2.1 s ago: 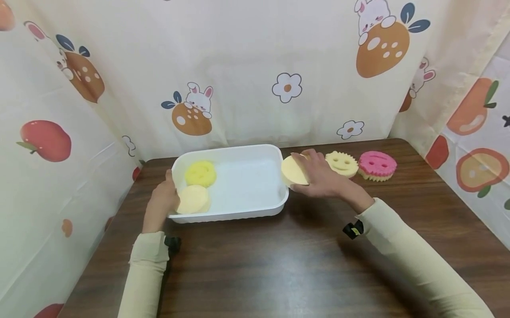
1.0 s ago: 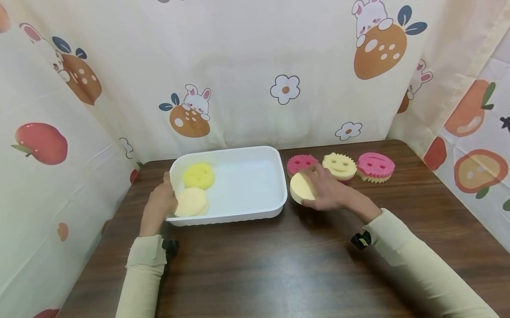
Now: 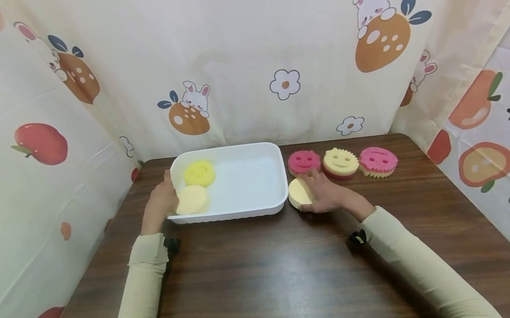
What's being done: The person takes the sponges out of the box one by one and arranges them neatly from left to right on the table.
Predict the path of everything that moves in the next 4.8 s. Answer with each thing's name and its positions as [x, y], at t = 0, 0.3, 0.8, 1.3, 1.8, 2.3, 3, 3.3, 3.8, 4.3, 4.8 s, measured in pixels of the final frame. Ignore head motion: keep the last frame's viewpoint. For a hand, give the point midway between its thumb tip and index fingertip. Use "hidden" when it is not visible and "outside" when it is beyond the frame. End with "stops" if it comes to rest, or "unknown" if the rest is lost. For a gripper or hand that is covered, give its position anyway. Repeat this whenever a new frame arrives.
pale yellow round sponge: [303, 193] [301, 195] [300, 195] [297, 196] [286, 204] stops
right hand: [299, 192] [299, 194] [298, 194] [297, 186] [297, 171] [294, 165] [286, 157] [280, 153] [271, 147] [259, 145] [248, 147]

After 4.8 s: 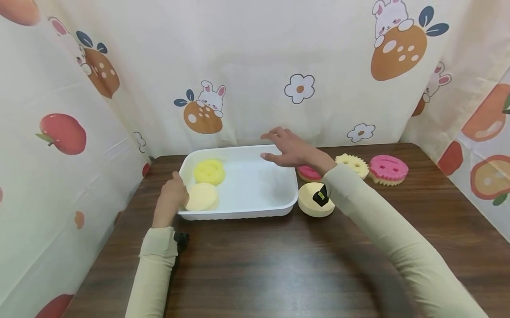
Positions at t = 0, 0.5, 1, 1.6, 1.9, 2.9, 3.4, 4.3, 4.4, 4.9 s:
right hand: [261, 147] [256, 147] [245, 148] [232, 151] [229, 153] [223, 162] [218, 164] [213, 170] stops

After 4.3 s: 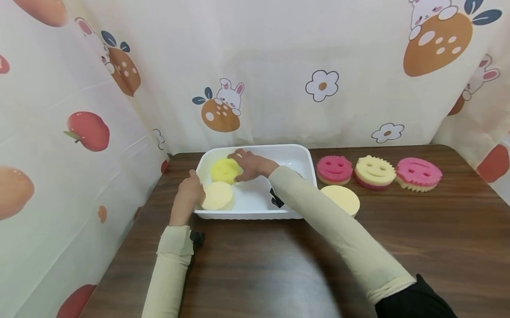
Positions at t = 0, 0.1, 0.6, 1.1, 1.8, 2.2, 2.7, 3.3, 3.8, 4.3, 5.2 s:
bright yellow smiley sponge: [226, 171] [226, 170] [225, 172] [225, 171] [229, 171] [231, 171] [237, 169] [242, 167] [251, 161] [269, 159] [289, 157]
right hand: [230, 169] [229, 169] [226, 170] [226, 171] [233, 171] [236, 170] [241, 167] [245, 165] [254, 157] [271, 157] [292, 156]

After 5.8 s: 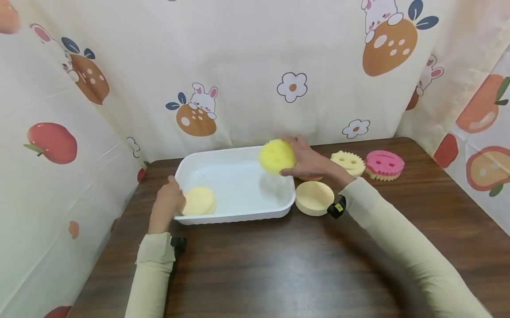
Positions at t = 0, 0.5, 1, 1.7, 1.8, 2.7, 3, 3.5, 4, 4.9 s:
bright yellow smiley sponge: [277, 157] [293, 162] [316, 169] [338, 181] [341, 182] [356, 193] [357, 198] [357, 203] [358, 204] [349, 199]
right hand: [282, 155] [298, 160] [321, 163] [339, 174] [343, 176] [353, 182] [355, 188] [355, 193] [354, 194] [355, 181]

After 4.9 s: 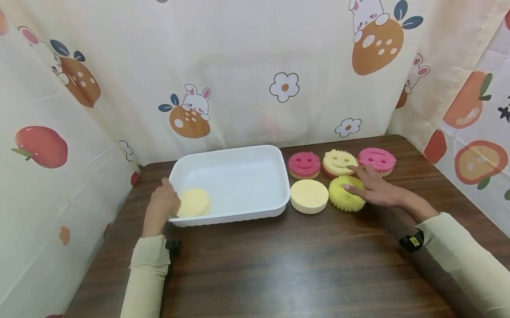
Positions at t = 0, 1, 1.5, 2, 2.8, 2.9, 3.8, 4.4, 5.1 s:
right hand: [348, 178] [339, 169] [311, 160] [276, 158] [246, 158] [242, 158] [213, 167] [204, 173] [196, 176]

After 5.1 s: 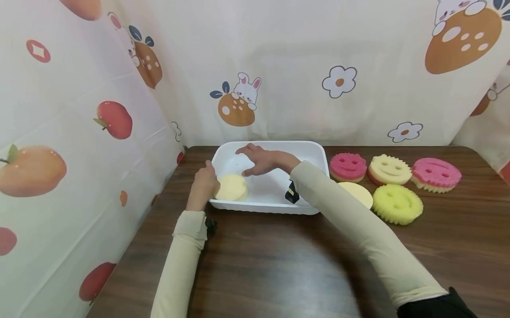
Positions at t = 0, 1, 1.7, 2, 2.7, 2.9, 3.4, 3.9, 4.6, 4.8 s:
pale yellow round sponge: [231, 188] [231, 189] [232, 188] [233, 189] [237, 189] [238, 188] [238, 183] [242, 177] [260, 161] [266, 158]
right hand: [239, 164] [230, 179] [232, 184] [233, 183] [237, 187] [238, 182] [239, 174] [242, 166] [262, 149] [268, 144]

